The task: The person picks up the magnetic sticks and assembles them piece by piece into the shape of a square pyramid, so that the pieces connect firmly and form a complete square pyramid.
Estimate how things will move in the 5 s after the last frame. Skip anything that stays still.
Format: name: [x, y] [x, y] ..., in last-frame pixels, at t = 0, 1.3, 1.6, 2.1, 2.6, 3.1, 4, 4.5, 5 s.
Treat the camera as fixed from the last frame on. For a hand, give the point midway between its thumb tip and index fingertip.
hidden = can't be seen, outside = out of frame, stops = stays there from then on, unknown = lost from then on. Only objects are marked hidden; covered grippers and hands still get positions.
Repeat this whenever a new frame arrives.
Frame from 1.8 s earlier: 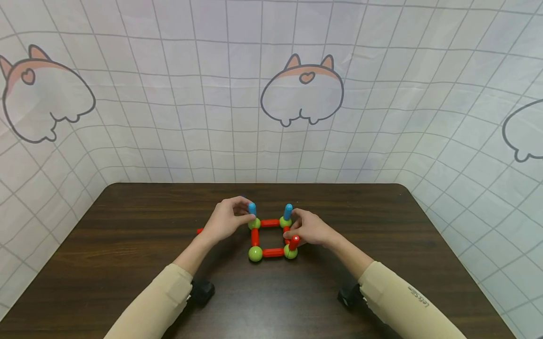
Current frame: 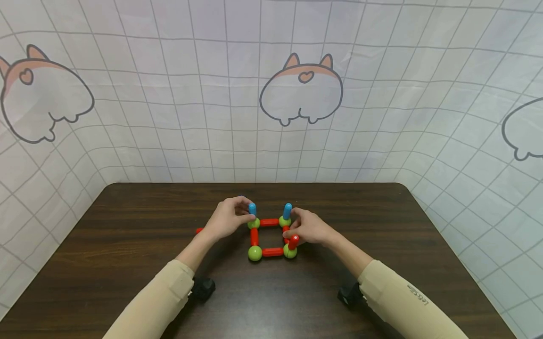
light blue magnetic stick: [253, 211] [254, 212] [253, 212] [254, 212] [257, 210] [259, 208] [268, 206] [273, 205] [272, 205]
light blue magnetic stick: [287, 212] [287, 212] [287, 212] [287, 212] [291, 214] [293, 215] [294, 225] [291, 231] [292, 229]
red magnetic stick: [294, 242] [294, 242] [294, 242] [294, 242] [292, 245] [290, 247] [271, 251] [259, 249] [260, 248]
left hand: [255, 211] [256, 212] [256, 212] [256, 212] [253, 212] [245, 214] [227, 220] [222, 221] [217, 227]
right hand: [285, 221] [286, 221] [285, 221] [286, 220] [286, 221] [286, 220] [291, 232] [288, 236] [284, 235]

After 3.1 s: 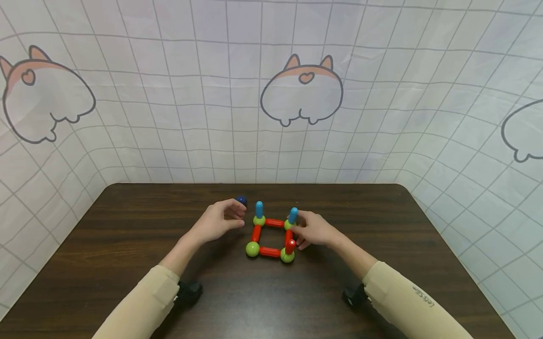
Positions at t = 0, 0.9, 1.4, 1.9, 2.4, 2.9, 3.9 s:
light blue magnetic stick: [260, 209] [268, 207] [273, 206] [272, 206] [274, 207] [274, 208] [277, 211]
light blue magnetic stick: [293, 216] [294, 225] [292, 231] [292, 230] [291, 230] [290, 231] [288, 237]
red magnetic stick: [204, 232] [204, 232] [204, 232] [211, 231] [209, 232] [210, 231] [226, 217]
red magnetic stick: [290, 248] [272, 252] [259, 249] [260, 249] [258, 250] [255, 250] [251, 251]
left hand: [245, 215] [227, 221] [223, 222] [217, 227] [214, 231] [216, 230] [228, 217]
right hand: [286, 221] [291, 233] [288, 237] [285, 236] [284, 239] [283, 242] [287, 239]

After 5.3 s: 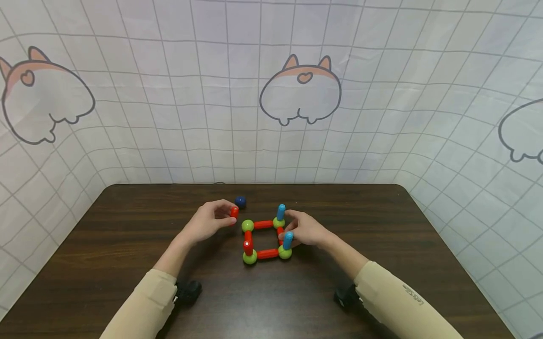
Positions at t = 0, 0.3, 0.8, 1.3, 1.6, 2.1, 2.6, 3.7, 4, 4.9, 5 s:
red magnetic stick: [234, 214] [239, 213] [245, 210] [250, 209] stops
left hand: [238, 213] [242, 212] [249, 210] [253, 208] [255, 210] [254, 210] [254, 208] [246, 232] [249, 237] [253, 234] [253, 233]
right hand: [281, 223] [281, 224] [282, 224] [283, 223] [283, 223] [282, 223] [283, 221] [291, 234] [286, 236] [281, 236] [279, 236]

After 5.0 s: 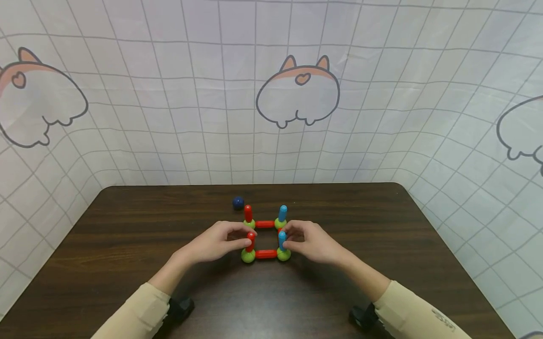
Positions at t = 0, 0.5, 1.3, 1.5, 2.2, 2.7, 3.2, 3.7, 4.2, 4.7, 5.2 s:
red magnetic stick: [248, 214] [248, 214] [248, 214] [248, 214] [248, 214] [248, 214] [249, 213] [250, 213] [252, 214] [255, 216] [259, 219]
left hand: [253, 237] [257, 235] [261, 234] [262, 234] [261, 233] [246, 219] [250, 209] [252, 208] [255, 210] [259, 214] [262, 217]
right hand: [280, 239] [276, 236] [274, 234] [274, 234] [274, 234] [285, 223] [286, 212] [282, 211] [279, 213] [276, 215] [274, 218]

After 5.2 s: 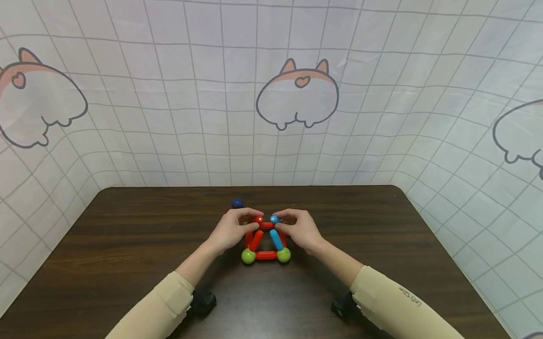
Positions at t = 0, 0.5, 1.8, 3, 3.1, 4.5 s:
left hand: [261, 218] [263, 221] [265, 224] [259, 238] [260, 238] [265, 231]
right hand: [273, 219] [272, 221] [273, 223] [275, 235] [275, 234] [271, 231]

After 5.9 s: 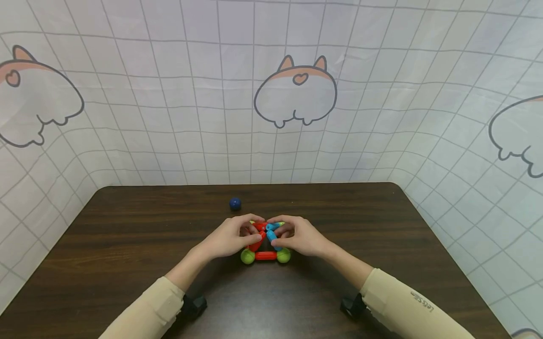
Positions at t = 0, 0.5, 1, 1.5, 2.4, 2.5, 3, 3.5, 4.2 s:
dark blue magnetic ball: [235, 203] [235, 203] [235, 203] [235, 202] [252, 208] [255, 211] [264, 221] [266, 225] [266, 225]
left hand: [263, 228] [256, 221] [238, 202] [240, 200] [256, 207] [259, 210] [267, 219] [269, 223] [263, 224]
right hand: [269, 230] [270, 230] [285, 222] [281, 224] stops

